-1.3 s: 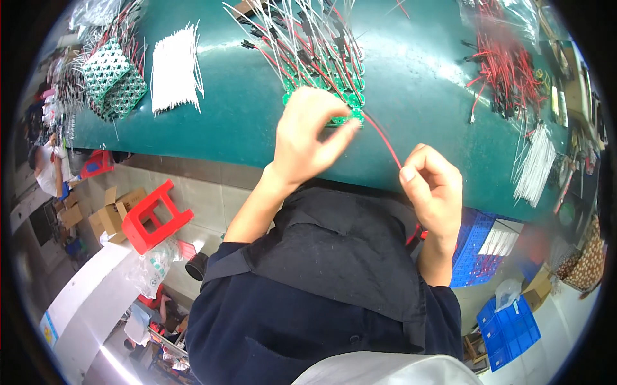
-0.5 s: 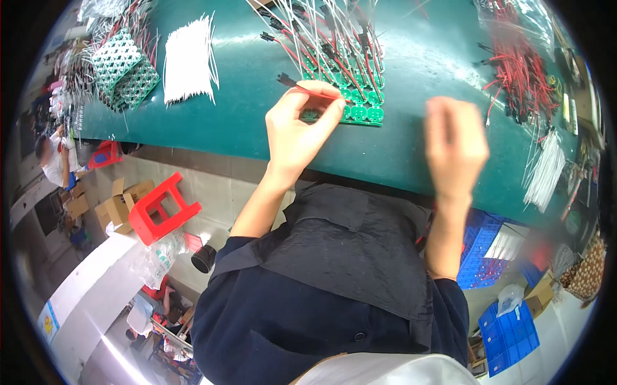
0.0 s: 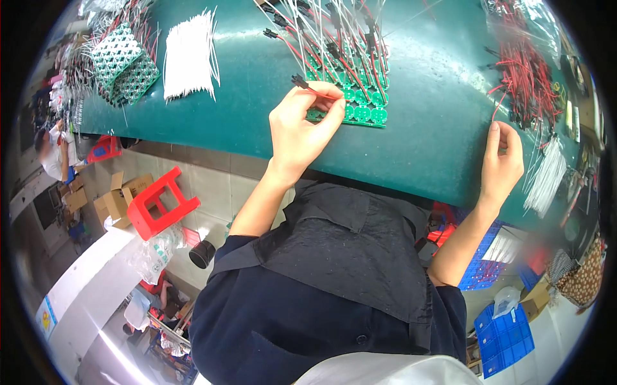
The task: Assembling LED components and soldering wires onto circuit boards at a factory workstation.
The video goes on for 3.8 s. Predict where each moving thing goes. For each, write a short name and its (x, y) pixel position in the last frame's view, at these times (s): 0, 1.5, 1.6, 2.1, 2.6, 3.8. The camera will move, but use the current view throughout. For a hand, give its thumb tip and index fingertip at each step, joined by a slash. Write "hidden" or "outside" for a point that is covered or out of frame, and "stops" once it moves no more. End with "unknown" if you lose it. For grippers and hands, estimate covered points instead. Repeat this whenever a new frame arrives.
red and black wire with connector: hidden (373, 159) (336, 121) (298, 103) (305, 95) hidden
red and black wire with connector: hidden hidden hidden hidden (498, 89) (389, 146)
left hand: (339, 101)/(336, 92) (369, 138)/(379, 132) (349, 125)/(351, 111) (336, 110)/(331, 100) (329, 97)/(323, 91) (382, 161)/(386, 132)
right hand: (495, 124)/(497, 125) (377, 175)/(382, 184) (394, 141)/(390, 142) (379, 117)/(385, 114) (492, 95)/(504, 99) (388, 164)/(394, 158)

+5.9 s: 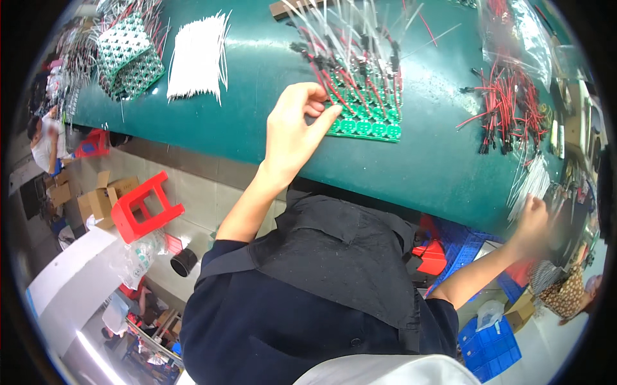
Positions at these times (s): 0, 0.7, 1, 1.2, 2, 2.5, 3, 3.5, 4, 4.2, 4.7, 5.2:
bunch of white wires: hidden hidden hidden (187, 82) (179, 51) (274, 86) (283, 100) (310, 84) (338, 80) (347, 76) (323, 90) (357, 77)
bunch of thin grey-white wires: hidden hidden hidden hidden (560, 196) (464, 149) (436, 125) (395, 105) (394, 103) (409, 106) (391, 100) (416, 107)
left hand: (336, 107)/(322, 92) (203, 53)/(191, 58) (202, 62)/(191, 65) (196, 61)/(193, 67) (186, 59)/(187, 60) (284, 100)/(281, 87) (304, 112)/(304, 104) (328, 112)/(326, 103) (333, 114)/(332, 100) (333, 113)/(332, 98) (345, 117)/(342, 106) (347, 114)/(349, 97)
right hand: (531, 195)/(535, 200) (533, 193)/(534, 197) (536, 197)/(536, 203) (533, 196)/(530, 201) (544, 195)/(542, 184) (442, 142)/(443, 135) (389, 129)/(393, 121) (356, 113)/(361, 110) (357, 113)/(364, 103) (371, 111)/(378, 107) (364, 115)/(370, 106) (385, 114)/(391, 112)

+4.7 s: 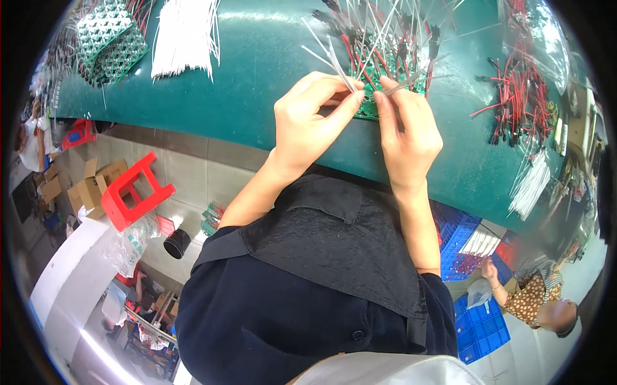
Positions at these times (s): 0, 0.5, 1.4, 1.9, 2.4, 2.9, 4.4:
bunch of white wires: (335, 65) (374, 54) (358, 77) (381, 62) (340, 75) (340, 80) (291, 120)
bunch of thin grey-white wires: (410, 83) (435, 92) (437, 90) (455, 104) (438, 98) (480, 117) (436, 145)
left hand: (359, 97)/(356, 84) (361, 93)/(365, 75) (371, 98)/(371, 88) (378, 97)/(377, 75) (382, 97)/(379, 82) (379, 109)/(375, 99) (362, 124)/(360, 109)
right hand: (379, 96)/(387, 87) (401, 97)/(408, 95) (399, 98)/(407, 93) (415, 100)/(424, 96) (409, 101)/(418, 94) (433, 105)/(439, 103) (448, 129)/(451, 123)

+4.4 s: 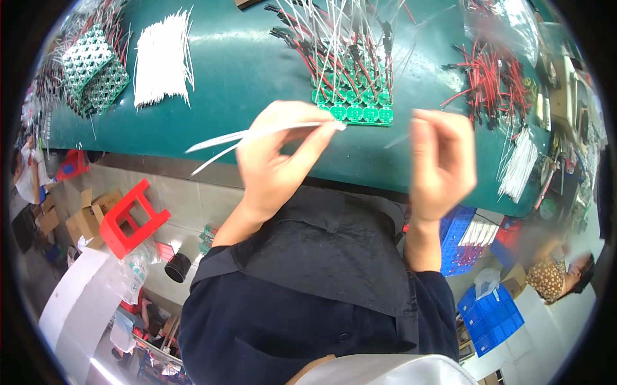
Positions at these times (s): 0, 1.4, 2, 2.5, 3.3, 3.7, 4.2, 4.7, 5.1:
bunch of white wires: (262, 133) (334, 87) (353, 75) (240, 74) hidden hidden hidden hidden hidden
bunch of thin grey-white wires: (403, 139) (457, 109) (428, 95) (425, 63) stops
red and black wire with connector: hidden hidden hidden (471, 95) (445, 127) (368, 128) (364, 108) (372, 108) (384, 84)
red and black wire with connector: hidden hidden hidden hidden hidden hidden hidden (477, 108) (456, 142)
left hand: (330, 128)/(326, 115) (353, 101)/(347, 92) (364, 103)/(360, 77) (261, 77)/(231, 50) (369, 146)/(371, 127) (387, 144)/(387, 131) (375, 114)/(373, 110) (378, 114)/(375, 107) (383, 115)/(375, 103)
right hand: (416, 122)/(418, 115) (421, 108)/(430, 106) (398, 95)/(411, 93) (409, 99)/(422, 91) (421, 160)/(426, 159) (394, 149)/(398, 142) (467, 118)/(479, 117) (468, 123)/(473, 116) (489, 154)/(482, 147)

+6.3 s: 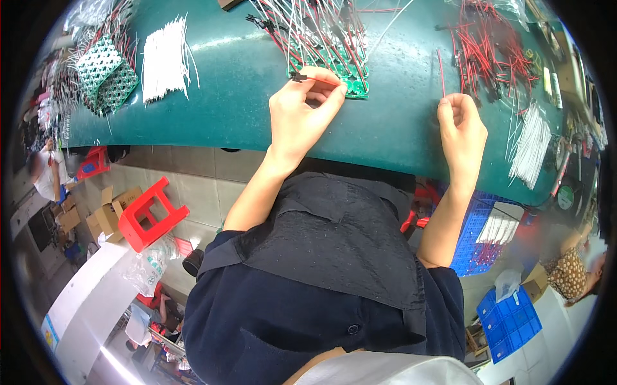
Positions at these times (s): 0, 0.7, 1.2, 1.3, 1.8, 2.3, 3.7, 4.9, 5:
red and black wire with connector: (316, 80) (324, 97) (318, 91) (318, 90) (325, 95) (323, 99) hidden hidden hidden
red and black wire with connector: (443, 77) (439, 77) (439, 80) (438, 81) (434, 78) (433, 78) (294, 80) (320, 60) (320, 60)
red and black wire with connector: hidden hidden hidden hidden hidden hidden (418, 46) (442, 85) (397, 91)
left hand: (343, 88)/(336, 80) (341, 91)/(336, 87) (339, 90)/(333, 86) (340, 90)/(334, 86) (341, 90)/(335, 88) (342, 94)/(335, 92) (320, 87)/(313, 81) (330, 85)/(316, 78) (332, 85)/(316, 78)

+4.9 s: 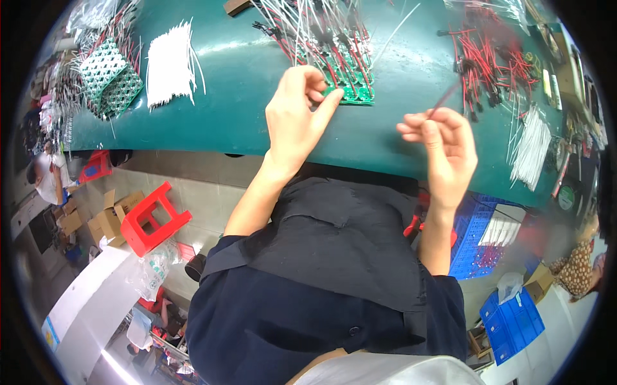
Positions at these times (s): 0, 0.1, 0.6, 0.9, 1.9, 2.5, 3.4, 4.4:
red and black wire with connector: (448, 92) (405, 98) (295, 103) (290, 89) (299, 66) stops
red and black wire with connector: hidden hidden hidden (471, 92) (463, 106) (311, 126) (276, 94) (281, 98)
left hand: (338, 91)/(324, 84) (339, 91)/(323, 84) (335, 112)/(332, 99) (319, 93)/(312, 88) (326, 88)/(306, 77) (329, 123)/(335, 108) (305, 95)/(300, 84) (305, 96)/(303, 86)
right hand: (431, 120)/(433, 107) (406, 123)/(405, 116) (389, 103)/(393, 99) (476, 110)/(485, 114) (464, 118)/(466, 130) (362, 136)/(364, 136) (383, 112)/(387, 108) unknown

